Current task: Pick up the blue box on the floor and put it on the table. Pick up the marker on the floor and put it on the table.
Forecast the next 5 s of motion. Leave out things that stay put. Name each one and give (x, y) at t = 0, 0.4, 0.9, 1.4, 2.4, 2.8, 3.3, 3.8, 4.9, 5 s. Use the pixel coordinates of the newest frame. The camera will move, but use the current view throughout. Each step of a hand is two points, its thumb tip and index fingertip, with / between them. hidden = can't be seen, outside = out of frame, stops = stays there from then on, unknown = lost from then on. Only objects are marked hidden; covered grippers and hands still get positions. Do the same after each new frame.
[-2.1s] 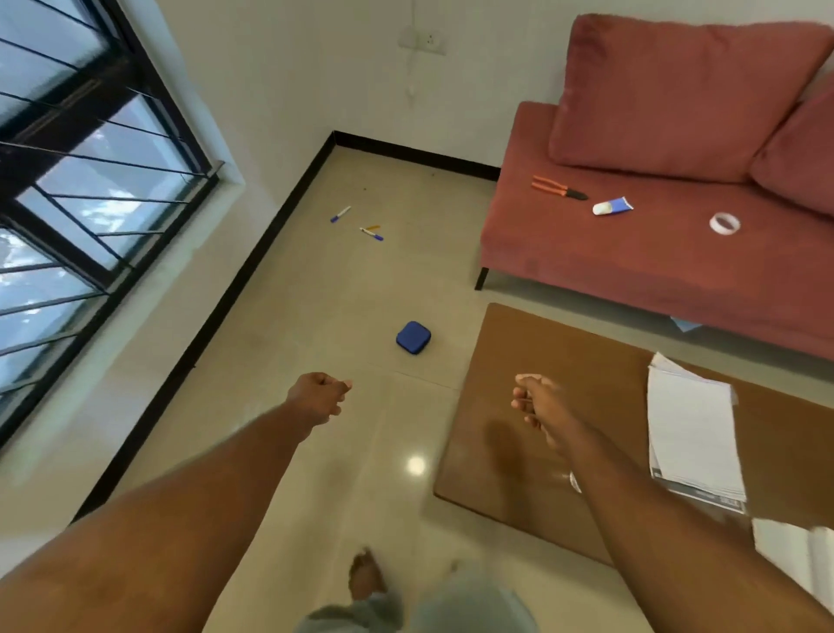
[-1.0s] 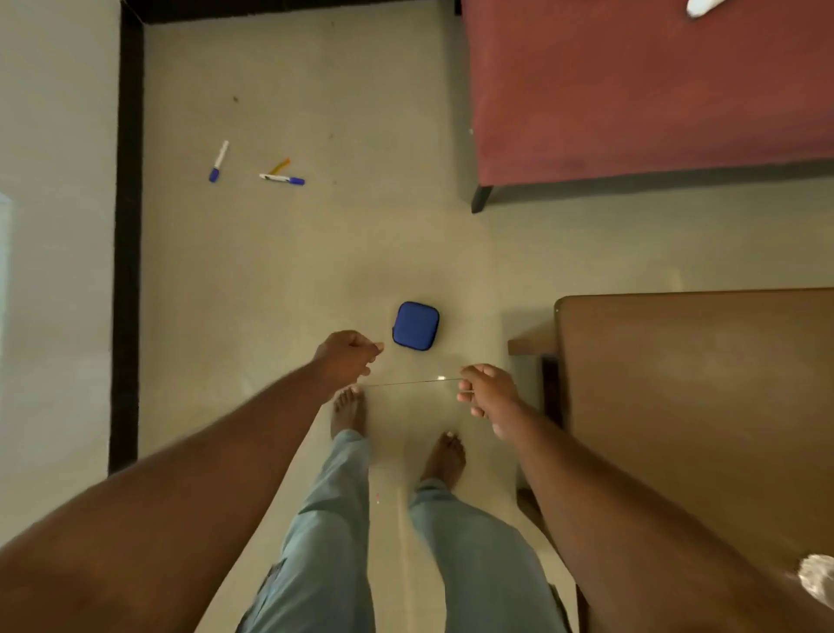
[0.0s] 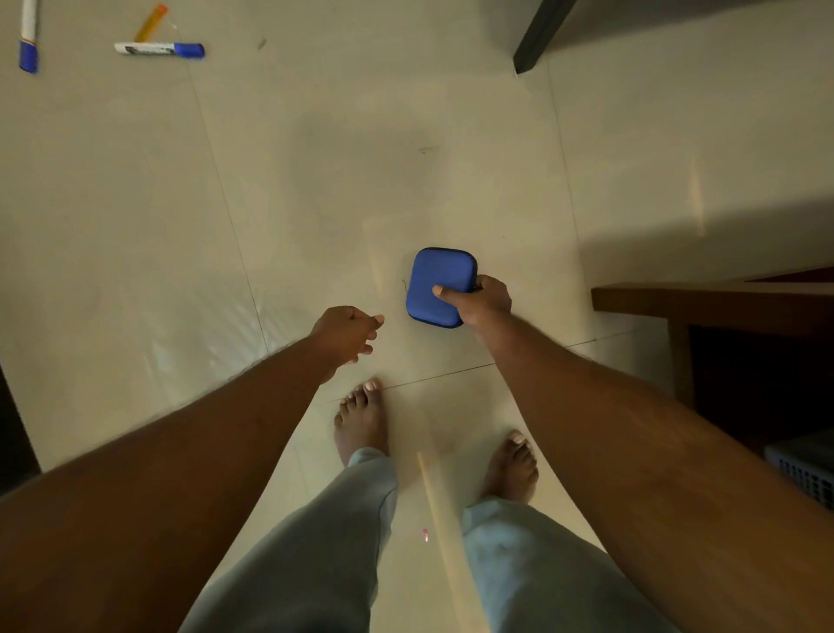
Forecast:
blue zippered case: (440, 286) (501, 263) hidden hidden outside outside outside hidden hidden hidden
left hand: (381, 315)/(374, 327) (429, 304)/(413, 328) unknown
right hand: (436, 288)/(459, 291) (507, 284)/(534, 292) unknown

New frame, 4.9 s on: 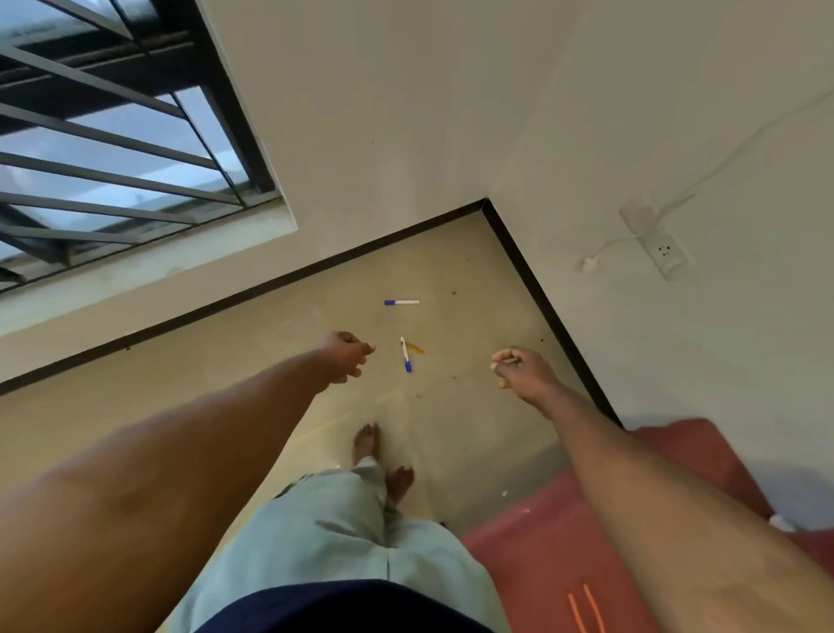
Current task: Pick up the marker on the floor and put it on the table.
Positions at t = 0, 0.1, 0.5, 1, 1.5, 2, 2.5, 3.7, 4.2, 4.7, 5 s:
white marker with blue cap: (405, 355) (405, 355) (405, 355) (405, 355) (405, 359) (394, 343) (402, 305) (427, 343) (424, 347) (413, 317) hidden
white marker with blue cap and red band: (401, 301) (401, 301) (401, 301) (401, 301) (401, 301) (401, 301) (396, 301) (427, 337) (423, 342) (413, 311) (352, 306)
small orange pen: (416, 347) (416, 347) (416, 347) (416, 347) (416, 347) (416, 347) (416, 347) (421, 345) (418, 337) (414, 325) (367, 324)
left hand: (376, 343)/(366, 354) (382, 334)/(374, 345) (384, 330)/(379, 344) (398, 344)/(397, 355) (383, 367)/(383, 374) (387, 351)/(387, 358) (392, 344)/(392, 353) (395, 357)/(394, 365) (396, 360)/(396, 367) (385, 331)/(386, 339) (288, 323)/(294, 333)
right hand: (492, 368)/(491, 367) (488, 364)/(487, 363) (453, 340)/(449, 337) (431, 339)/(422, 336) (414, 348)/(400, 352) (408, 338)/(403, 335) (409, 309)/(403, 298) (421, 347)/(426, 348) (422, 351)/(428, 355) (406, 324)/(410, 325) (341, 321)/(352, 326)

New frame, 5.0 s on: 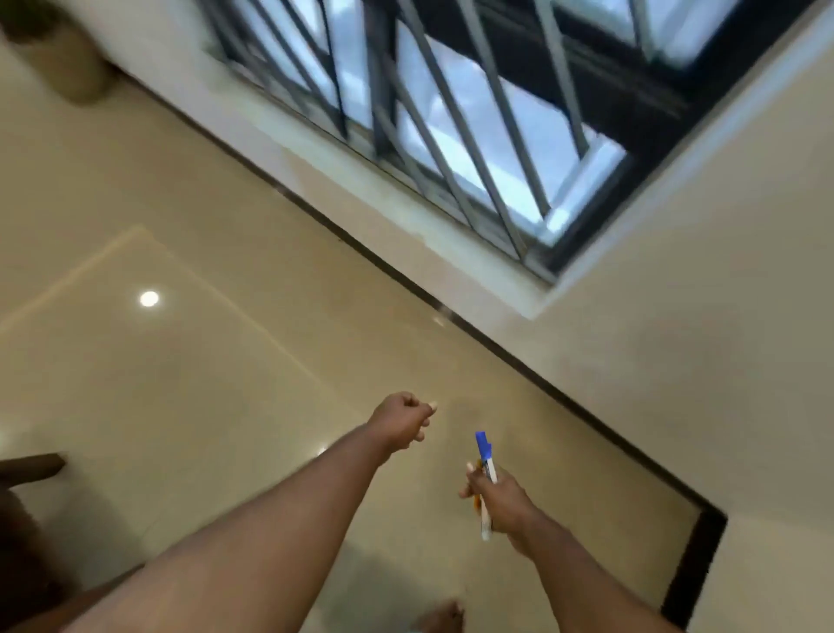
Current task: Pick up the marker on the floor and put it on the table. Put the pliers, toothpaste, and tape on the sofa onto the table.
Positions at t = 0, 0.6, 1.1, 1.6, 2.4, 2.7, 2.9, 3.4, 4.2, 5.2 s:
white marker with blue cap and red band: (489, 465) (83, 287) outside outside outside outside outside outside outside outside
left hand: (428, 402)/(420, 414) outside outside outside outside outside outside outside outside outside
right hand: (463, 461)/(464, 476) (92, 310)/(112, 320) outside outside outside outside outside outside outside outside

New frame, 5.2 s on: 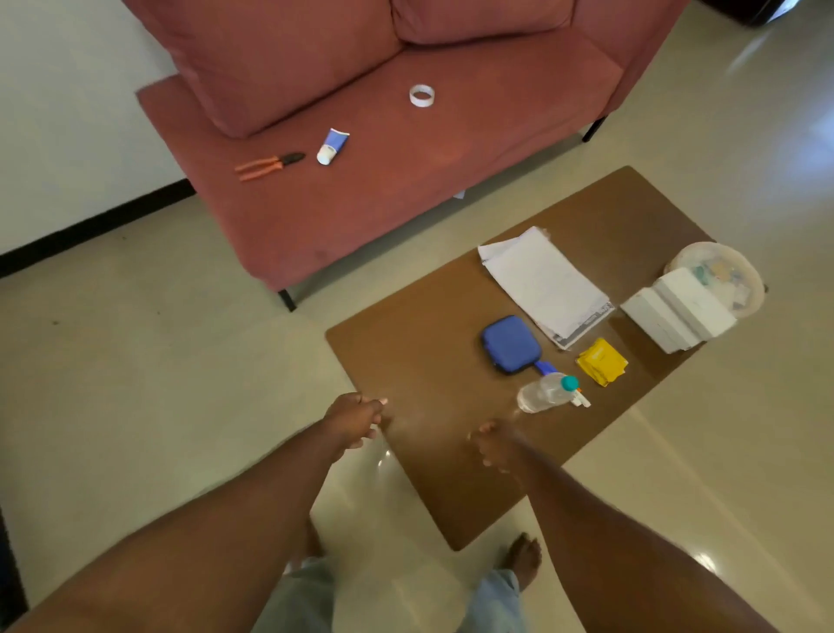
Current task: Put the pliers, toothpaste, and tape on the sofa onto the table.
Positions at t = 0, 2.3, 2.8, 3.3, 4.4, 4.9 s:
orange-handled pliers: (268, 166) (268, 166) (280, 166) (293, 167) (458, 345) (467, 376)
right hand: (465, 435)/(471, 434) (274, 162)/(275, 159) unknown

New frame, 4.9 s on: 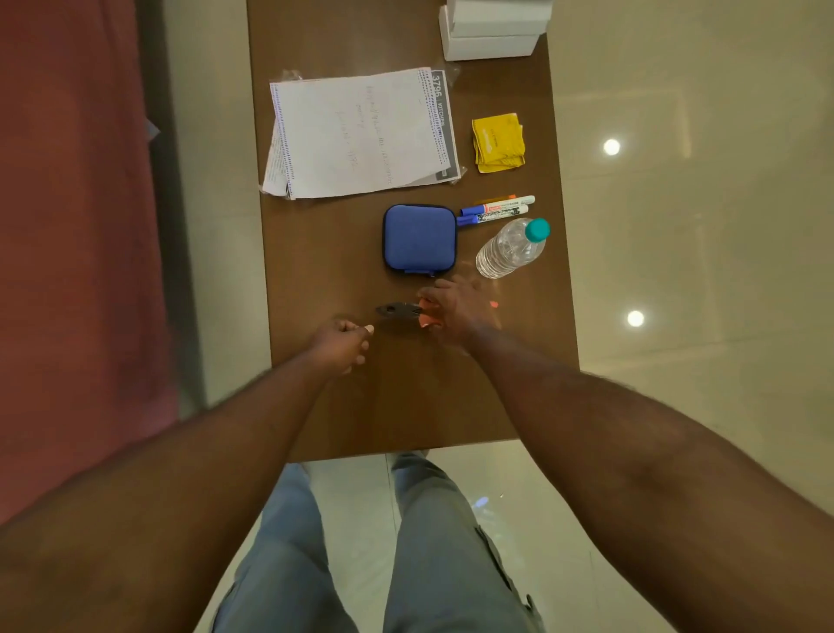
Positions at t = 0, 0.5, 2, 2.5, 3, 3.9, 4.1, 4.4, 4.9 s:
blue and white toothpaste tube: outside outside outside outside outside (210, 248) (302, 260) (371, 285) (359, 294)
left hand: (369, 329)/(363, 335) (373, 330)/(367, 340) (26, 397)/(9, 414) outside outside (158, 330)/(153, 340) (235, 323)/(232, 333) (302, 319)/(303, 331) (317, 323)/(316, 334)
right hand: (433, 324)/(422, 295) (435, 322)/(422, 292) (81, 356)/(85, 344) outside outside (229, 277)/(216, 248) (327, 288)/(312, 254) (388, 309)/(379, 270) (386, 308)/(380, 282)

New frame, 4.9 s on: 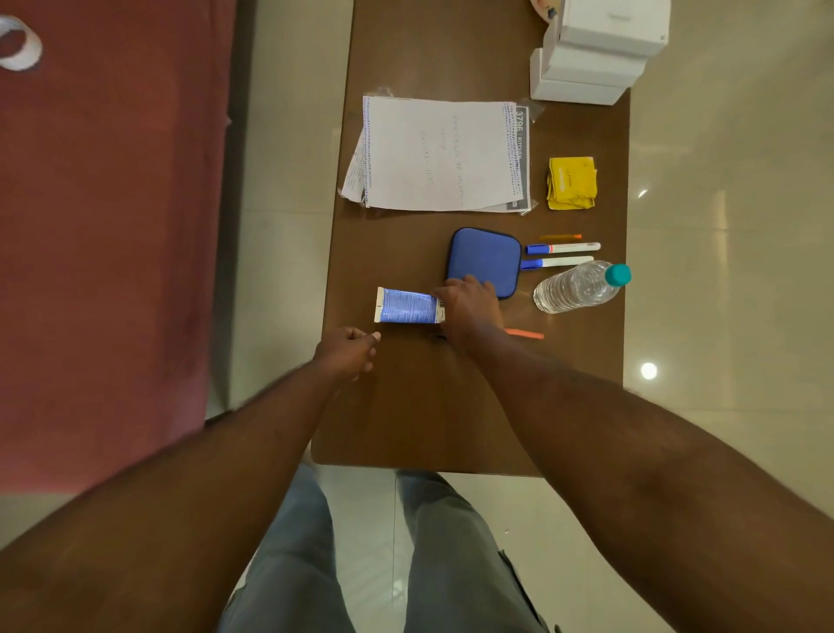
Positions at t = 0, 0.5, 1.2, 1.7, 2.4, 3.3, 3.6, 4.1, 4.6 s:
blue and white toothpaste tube: (409, 307) (414, 303) (455, 310) stops
white tape roll: (16, 43) (16, 43) (16, 43) (16, 43) (16, 43) (11, 38) (38, 25) (242, 72) (421, 75)
left hand: (378, 331)/(374, 341) (378, 328)/(375, 339) (236, 328)/(235, 341) (1, 301)/outside outside (14, 112)/(26, 124) (19, 79)/(33, 97) (145, 112)/(130, 116) (298, 86)/(289, 87)
right hand: (442, 326)/(439, 299) (443, 325)/(446, 301) (336, 320)/(336, 283) (112, 278)/(128, 257) (22, 113)/(30, 67) outside (18, 42)/outside (204, 83)/(253, 50) (391, 61)/(447, 62)

